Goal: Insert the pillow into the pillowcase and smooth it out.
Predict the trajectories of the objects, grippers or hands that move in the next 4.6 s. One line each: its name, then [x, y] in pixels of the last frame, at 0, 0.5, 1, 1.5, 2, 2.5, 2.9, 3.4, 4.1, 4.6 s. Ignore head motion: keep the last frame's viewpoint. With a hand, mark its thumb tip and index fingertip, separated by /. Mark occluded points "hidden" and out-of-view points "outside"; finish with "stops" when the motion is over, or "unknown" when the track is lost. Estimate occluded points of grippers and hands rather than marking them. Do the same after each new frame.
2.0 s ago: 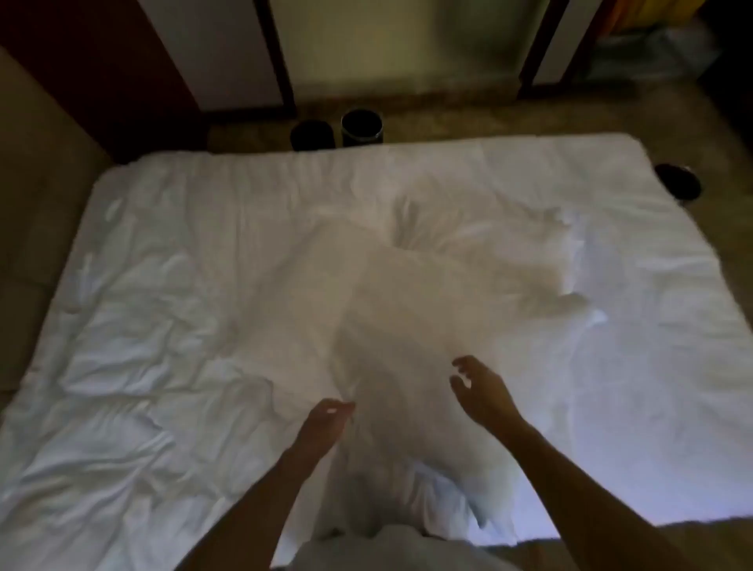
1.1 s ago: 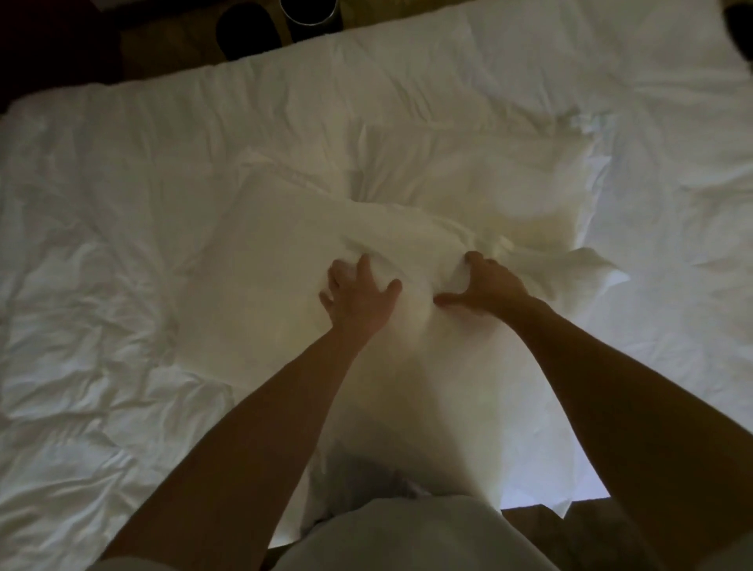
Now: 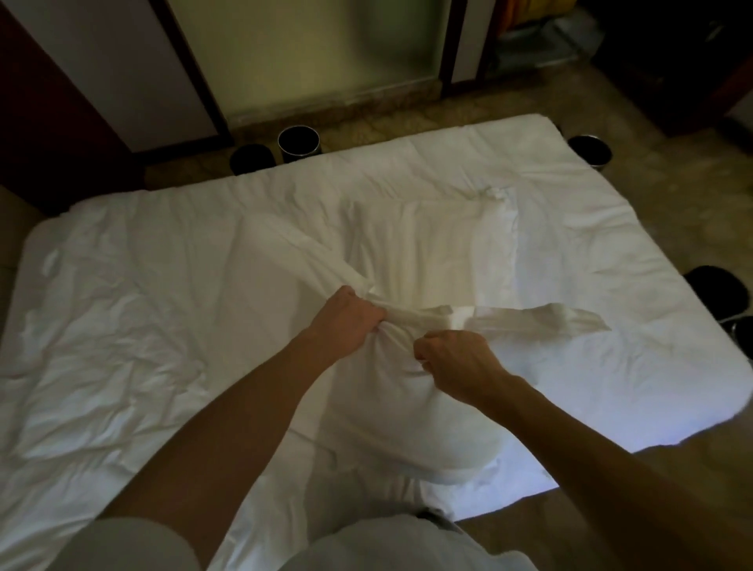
white pillow with flanged case: [394, 371] [369, 414] [352, 426] [364, 422] [375, 435] [354, 427] [345, 447] [324, 441] [324, 433] [222, 530]
left hand: [374, 321]/[378, 320] [340, 394]/[341, 388] [325, 382]/[353, 347] [273, 342]/[286, 327] [306, 353]/[305, 342] [246, 363]/[260, 354] [261, 399]/[270, 379] [249, 351]/[256, 339] [174, 372]/[178, 359] outside
right hand: [428, 356]/[422, 359] [397, 390]/[398, 372] [402, 410]/[392, 410] [425, 381]/[410, 375] [424, 424]/[410, 418] [410, 401]/[399, 372] [327, 429]/[359, 396] [358, 444]/[359, 409] [363, 398]/[348, 385] [266, 464]/[240, 451]

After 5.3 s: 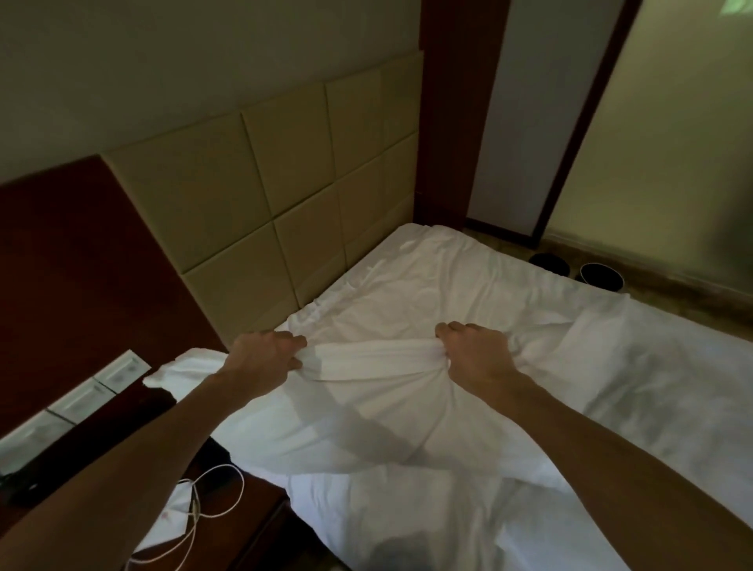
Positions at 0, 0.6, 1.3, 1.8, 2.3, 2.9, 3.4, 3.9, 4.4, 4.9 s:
white pillow with flanged case: [376, 410] [373, 397] [320, 393] [322, 385] [368, 387] [432, 386] [465, 373] [440, 382] [420, 372] [376, 380]
left hand: [304, 356]/[303, 344] [330, 353]/[329, 346] [226, 366]/[223, 345] [255, 324]/[227, 342] [350, 352]/[336, 336] [480, 353]/[469, 333] [489, 347]/[479, 329] [481, 352]/[466, 326] [368, 338]/[368, 325] [300, 357]/[290, 342]
right hand: [463, 353]/[445, 341] [380, 370]/[374, 335] [350, 352]/[338, 332] [351, 354]/[344, 332] [402, 359]/[416, 334] [520, 330]/[534, 323] [574, 340]/[567, 327] [528, 313]/[524, 305] [499, 335]/[489, 329] [441, 368]/[431, 345]

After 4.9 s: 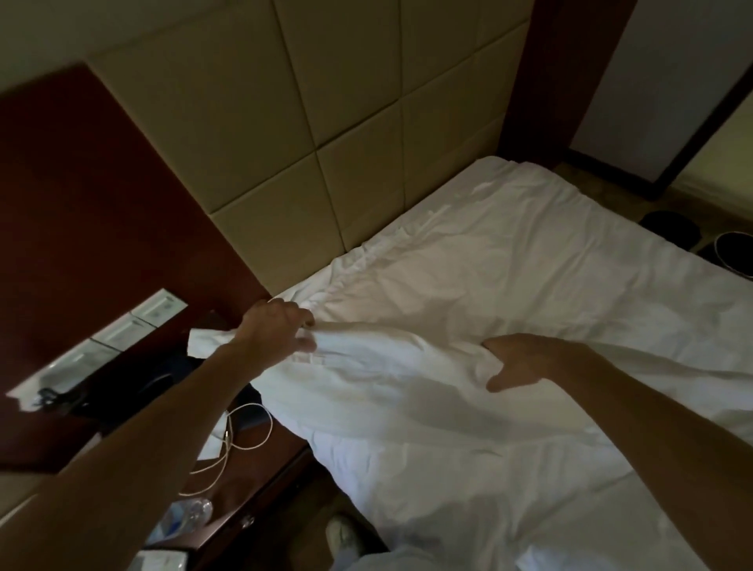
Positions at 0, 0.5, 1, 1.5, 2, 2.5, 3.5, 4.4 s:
white pillow with flanged case: [406, 386] [422, 389] [414, 377] [285, 334] [282, 316] [289, 289] [265, 228] [283, 233]
left hand: [318, 345]/[311, 322] [324, 357]/[328, 330] [279, 337]/[268, 335] [143, 349]/[144, 326] [166, 344]/[163, 329] [188, 324]/[172, 314] [145, 251]/[141, 240] [175, 265]/[176, 257]
right hand: [491, 389]/[484, 349] [542, 378]/[530, 361] [532, 318]/[525, 310] [387, 238]/[382, 233] [360, 227]/[353, 226] [349, 223]/[332, 212] [318, 136]/[313, 140] [333, 169]/[327, 171]

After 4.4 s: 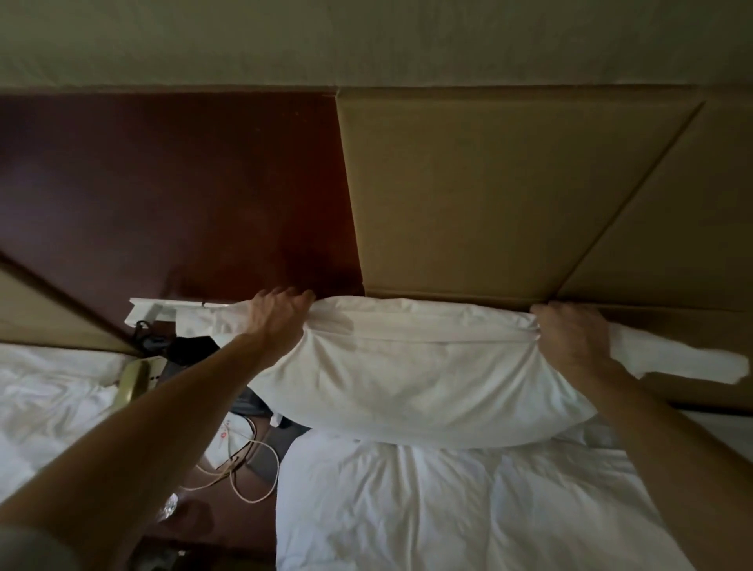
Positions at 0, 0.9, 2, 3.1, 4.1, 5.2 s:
white pillow with flanged case: [424, 371] [399, 372] [407, 386] [417, 418] [412, 388] [410, 377]
left hand: [294, 316]/[304, 305] [299, 376]/[299, 327] [331, 399]/[291, 373] [335, 387]/[345, 394] [333, 437]/[339, 445] [299, 406]/[305, 418]
right hand: [556, 340]/[545, 335] [494, 388]/[497, 348] [490, 413]/[497, 384] [513, 404]/[507, 402] [425, 437]/[414, 443] [429, 416]/[397, 412]

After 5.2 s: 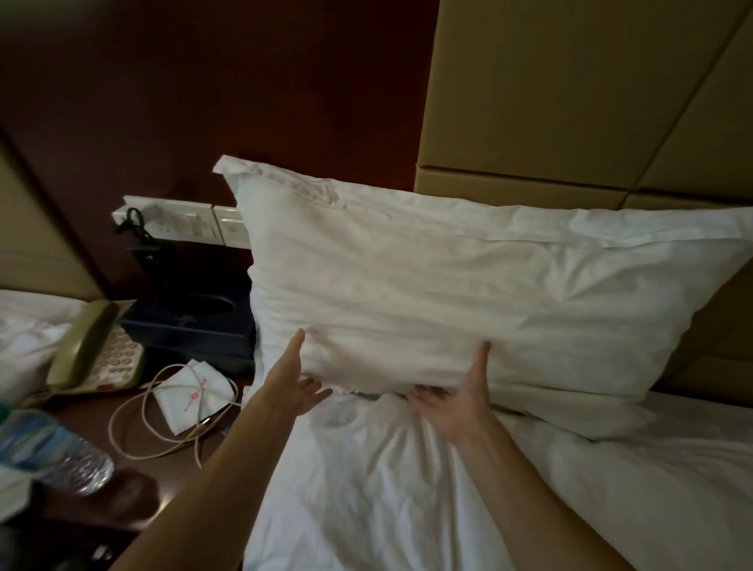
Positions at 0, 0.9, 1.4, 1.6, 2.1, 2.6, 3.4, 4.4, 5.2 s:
white pillow with flanged case: [453, 300] [454, 300] [439, 303] [429, 297] [410, 300] [408, 298] [411, 303] [407, 299] [430, 297]
left hand: [312, 329]/[310, 363] [317, 326]/[317, 346] [460, 350]/[430, 372] [497, 349]/[468, 376] [499, 336]/[490, 380] [636, 412]/[659, 388] [572, 359]/[610, 331] [569, 348]/[598, 324] [511, 351]/[544, 305]
right hand: [482, 337]/[430, 355] [423, 317]/[394, 345] [595, 364]/[553, 384] [642, 378]/[582, 395] [624, 353]/[584, 376] [607, 418]/[612, 385] [605, 413]/[629, 410] [570, 426]/[571, 396] [599, 369]/[580, 337]

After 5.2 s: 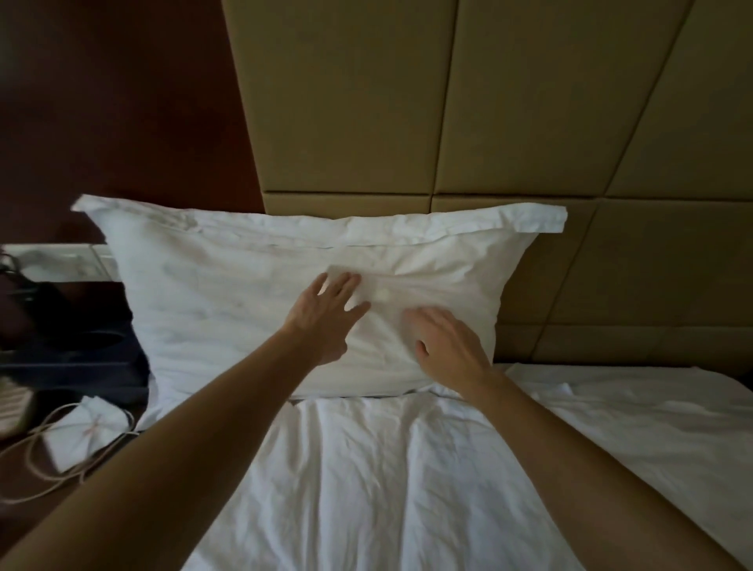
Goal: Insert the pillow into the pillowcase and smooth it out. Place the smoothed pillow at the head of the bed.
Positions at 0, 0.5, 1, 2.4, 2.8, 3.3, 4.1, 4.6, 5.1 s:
left hand: [348, 335]/[371, 293] [213, 339]/[215, 286] [92, 285]/[122, 248] unknown
right hand: [424, 340]/[411, 316] [315, 312]/[301, 277] [245, 290]/[264, 279] unknown

